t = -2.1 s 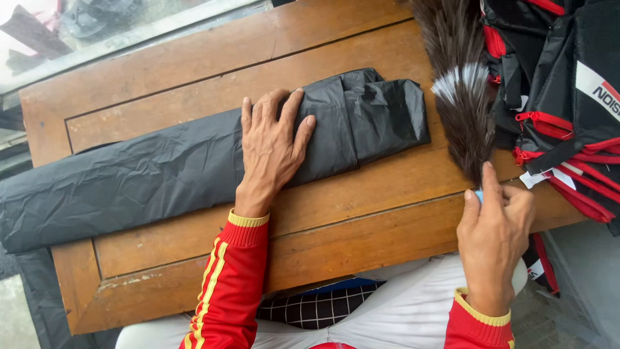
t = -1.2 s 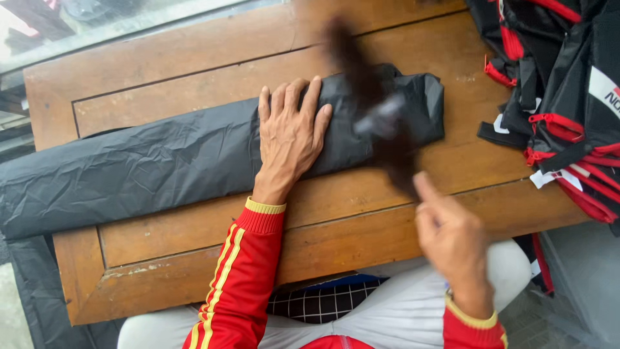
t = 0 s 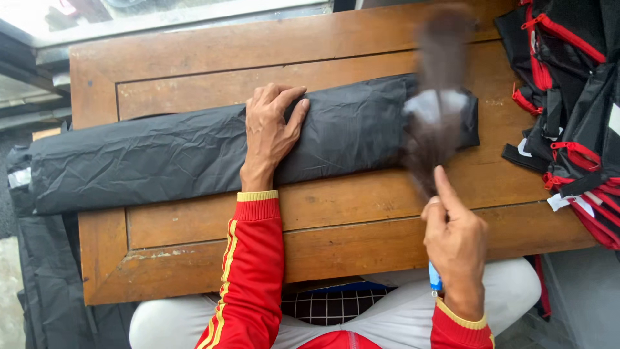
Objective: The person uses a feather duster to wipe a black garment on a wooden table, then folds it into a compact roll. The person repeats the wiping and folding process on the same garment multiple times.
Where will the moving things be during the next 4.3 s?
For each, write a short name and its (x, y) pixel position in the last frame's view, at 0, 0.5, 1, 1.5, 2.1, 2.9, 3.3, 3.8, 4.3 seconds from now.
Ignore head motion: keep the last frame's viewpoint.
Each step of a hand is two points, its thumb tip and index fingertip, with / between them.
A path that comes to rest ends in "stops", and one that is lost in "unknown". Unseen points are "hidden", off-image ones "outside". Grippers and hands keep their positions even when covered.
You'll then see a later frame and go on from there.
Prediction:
brown feather duster with blue handle: (435, 123) (443, 134) (428, 134) (421, 134) (424, 129) (391, 119) (425, 121) (270, 144) (265, 144)
folded black garment with red patch: (257, 143) (286, 145) (280, 148) (279, 144) (285, 135) stops
left hand: (305, 102)/(303, 92) (338, 99)/(335, 88) (325, 97)/(326, 74) (266, 113)/(262, 103) (254, 108)/(249, 106) (259, 106)/(256, 103) (259, 104)/(256, 103) (240, 109)/(245, 90) (237, 93)/(225, 72)
right hand: (432, 205)/(432, 172) (434, 216)/(438, 182) (427, 225)/(429, 189) (432, 209)/(430, 177) (433, 203)/(429, 173) (399, 209)/(398, 176) (432, 192)/(435, 163) (296, 211)/(291, 183) (251, 122)/(266, 93)

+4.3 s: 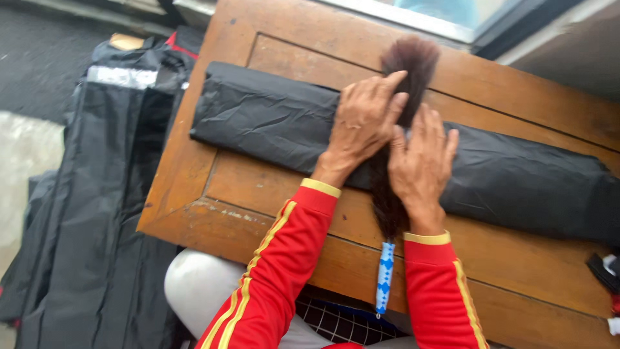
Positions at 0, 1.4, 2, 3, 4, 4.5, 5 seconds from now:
brown feather duster with blue handle: (397, 155) (322, 144) (332, 74) (388, 141) (353, 137) (416, 144) (417, 144)
left hand: (402, 97)/(405, 73) (268, 191)/(288, 165) (300, 176)/(300, 135) (354, 118)/(326, 65) (275, 60)/(253, 23) (276, 61)/(260, 27) (384, 128)/(391, 86)
right hand: (396, 129)/(418, 107) (355, 127)/(372, 96) (414, 127)/(398, 85) (388, 131)/(406, 98) (352, 123)/(360, 91) (411, 126)/(431, 93) (379, 227)/(415, 191)

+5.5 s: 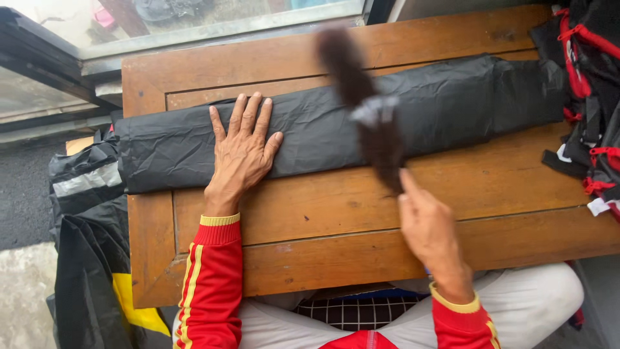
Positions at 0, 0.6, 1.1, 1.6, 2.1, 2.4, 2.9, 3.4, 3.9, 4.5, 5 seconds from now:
brown feather duster with blue handle: (378, 124) (432, 129) (390, 156) (389, 158) (452, 128) (449, 143) (369, 163) (434, 130) (548, 127) (553, 147) (553, 147)
folded black garment with red patch: (344, 126) (344, 126) (344, 126) (344, 126) (344, 126) (344, 126) (344, 126) (344, 126) (331, 144) (337, 162) (340, 165)
left hand: (282, 134)/(270, 103) (347, 130)/(335, 94) (337, 140)/(328, 115) (345, 137)/(332, 107) (347, 137)/(334, 101) (346, 137)/(332, 102) (332, 141)/(328, 110) (344, 135)/(328, 97) (347, 145)/(320, 93) (341, 191)/(330, 124) (322, 196)/(314, 131)
right hand: (403, 199)/(399, 169) (471, 205)/(462, 174) (444, 224)/(433, 197) (446, 230)/(437, 203) (474, 225)/(471, 195) (484, 216)/(479, 189) (427, 229)/(413, 201) (457, 217)/(456, 187) (534, 198)/(542, 172) (373, 172)/(361, 106) (388, 170)/(381, 118)

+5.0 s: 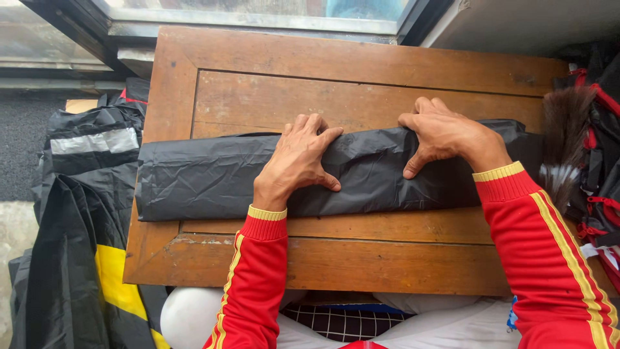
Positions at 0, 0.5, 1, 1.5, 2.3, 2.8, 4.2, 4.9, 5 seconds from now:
brown feather duster with blue handle: (554, 188) (554, 188) (554, 188) (554, 188) (550, 155) (537, 156) (441, 149) (427, 173) (376, 193)
folded black garment with red patch: (354, 173) (358, 174) (362, 135) (358, 139) (350, 143) stops
left hand: (338, 198)/(341, 133) (312, 193)/(316, 144) (290, 149)/(289, 157) (437, 212)/(456, 169) (504, 196)/(511, 155) (477, 187)/(504, 159) (421, 183)/(431, 143) (373, 188)/(370, 149) (358, 191)/(363, 150)
right hand: (405, 185)/(404, 134) (426, 184)/(437, 159) (408, 174)/(412, 161) (434, 209)/(445, 187) (558, 276)/(578, 239) (550, 242)/(549, 217) (478, 247)/(482, 218) (445, 263)/(441, 234) (429, 276)/(420, 244)

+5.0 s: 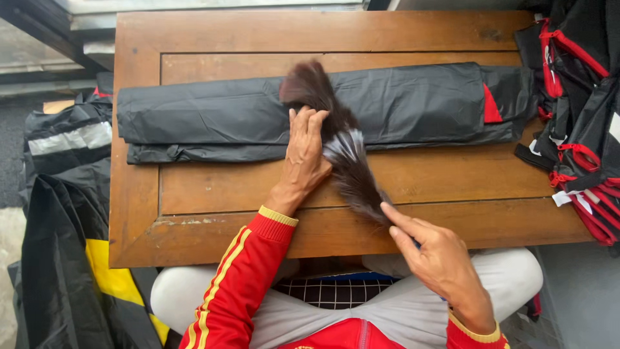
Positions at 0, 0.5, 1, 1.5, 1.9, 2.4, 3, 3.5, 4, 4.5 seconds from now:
brown feather duster with blue handle: (349, 160) (315, 160) (289, 155) (256, 126) (224, 96) (268, 88) (257, 118) (233, 107) (227, 104) (372, 114)
left hand: (330, 159)/(329, 117) (283, 165)/(287, 150) (267, 175)/(268, 152) (163, 168)/(134, 140) (150, 178)/(93, 135) (179, 164)/(172, 112) (217, 159)/(220, 162) (213, 162)/(217, 167) (211, 163)/(216, 163) (230, 167)/(239, 147)
right hand: (399, 231)/(390, 202) (355, 233)/(348, 207) (323, 225)/(314, 199) (266, 208)/(262, 179) (243, 195)/(236, 167) (286, 181)/(284, 153) (292, 187)/(285, 163) (267, 166)/(254, 148) (265, 165)/(252, 149) (391, 191)/(383, 167)

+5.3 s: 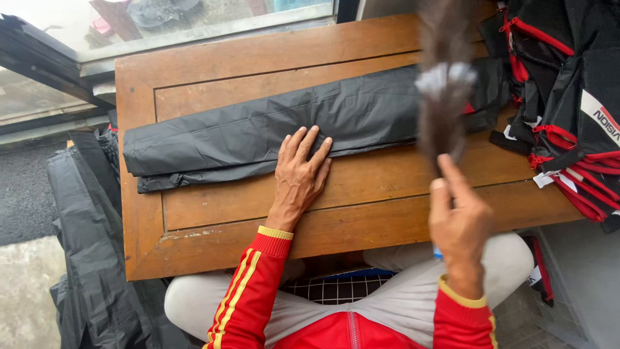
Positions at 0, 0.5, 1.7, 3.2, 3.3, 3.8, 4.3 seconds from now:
brown feather duster with blue handle: (445, 93) (461, 89) (387, 95) (367, 82) (367, 86) (370, 91) (336, 116)
left hand: (328, 157)/(330, 140) (329, 156)/(332, 137) (327, 157)/(328, 141) (302, 122)/(311, 120) (301, 120)/(310, 117) (302, 118)/(311, 113) (309, 133)/(322, 125)
right hand: (439, 183)/(440, 158) (458, 170)/(461, 146) (399, 173)/(404, 153) (365, 157)/(375, 139) (364, 158)/(373, 140) (365, 157)/(374, 140) (370, 181)/(371, 158)

